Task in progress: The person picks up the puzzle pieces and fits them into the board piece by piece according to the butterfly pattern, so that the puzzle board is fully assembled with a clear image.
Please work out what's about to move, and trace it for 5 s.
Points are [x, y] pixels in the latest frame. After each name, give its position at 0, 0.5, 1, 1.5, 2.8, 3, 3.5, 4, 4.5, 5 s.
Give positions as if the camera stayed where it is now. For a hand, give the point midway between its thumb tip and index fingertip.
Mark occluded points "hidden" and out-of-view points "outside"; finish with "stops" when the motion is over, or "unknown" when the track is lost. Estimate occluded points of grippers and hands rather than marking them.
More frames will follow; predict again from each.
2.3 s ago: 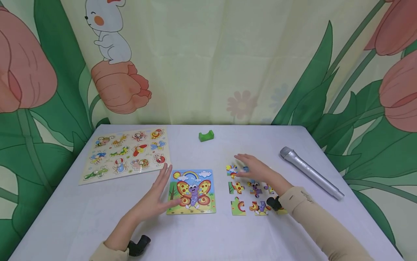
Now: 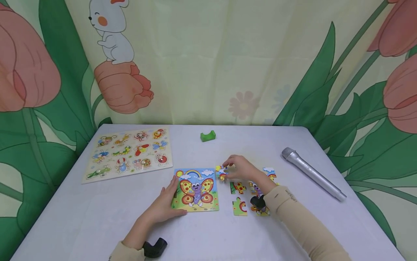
sun corner puzzle piece: [222, 172] [208, 173] [194, 176] [185, 176] stops
right hand: [225, 173] [212, 175] [198, 179] [189, 180] [187, 176] [191, 173] [206, 167] [228, 163] [245, 165] [253, 168]

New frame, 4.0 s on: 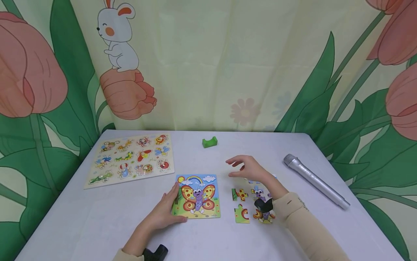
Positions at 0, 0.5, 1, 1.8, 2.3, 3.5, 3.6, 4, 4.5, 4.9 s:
rainbow puzzle piece: [253, 178] [253, 178] [252, 178] [252, 178] [249, 176] [205, 180] [202, 181] [196, 183] stops
right hand: [230, 169] [247, 171] [255, 175] [257, 179] [254, 177] [210, 182] [207, 183] [200, 184] stops

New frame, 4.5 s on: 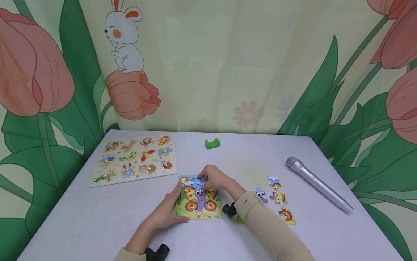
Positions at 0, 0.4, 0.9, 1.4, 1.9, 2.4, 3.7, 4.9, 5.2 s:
right hand: [201, 185] [201, 185] [201, 186] [200, 186] [200, 183] [212, 176] [272, 177] [278, 182] [278, 182]

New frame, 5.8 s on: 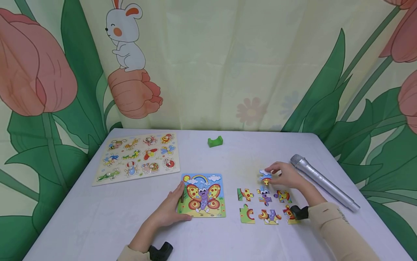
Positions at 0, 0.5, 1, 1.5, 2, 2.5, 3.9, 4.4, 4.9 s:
cloud corner puzzle piece: [266, 177] [247, 177] [228, 180] [217, 180] stops
right hand: [269, 177] [250, 178] [230, 181] [220, 183] [215, 184] [215, 185] [223, 180] [233, 186] [244, 193]

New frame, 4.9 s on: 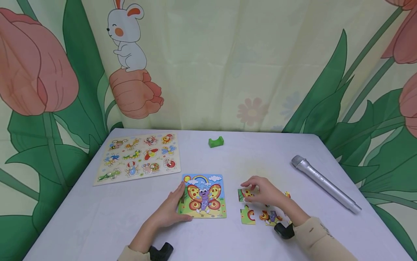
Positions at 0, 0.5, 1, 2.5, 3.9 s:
tree and wing puzzle piece: [246, 195] [245, 195] [242, 193] [190, 192] [191, 191]
right hand: [245, 194] [249, 197] [245, 195] [193, 196] [200, 192]

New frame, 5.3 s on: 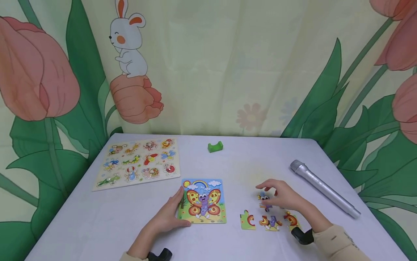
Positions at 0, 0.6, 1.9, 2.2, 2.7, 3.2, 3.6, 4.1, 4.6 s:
butterfly face puzzle piece: [264, 201] [265, 201] [244, 195] [229, 194] [208, 196] [205, 195] stops
right hand: [261, 196] [267, 202] [247, 196] [232, 196] [211, 197] [205, 198] stops

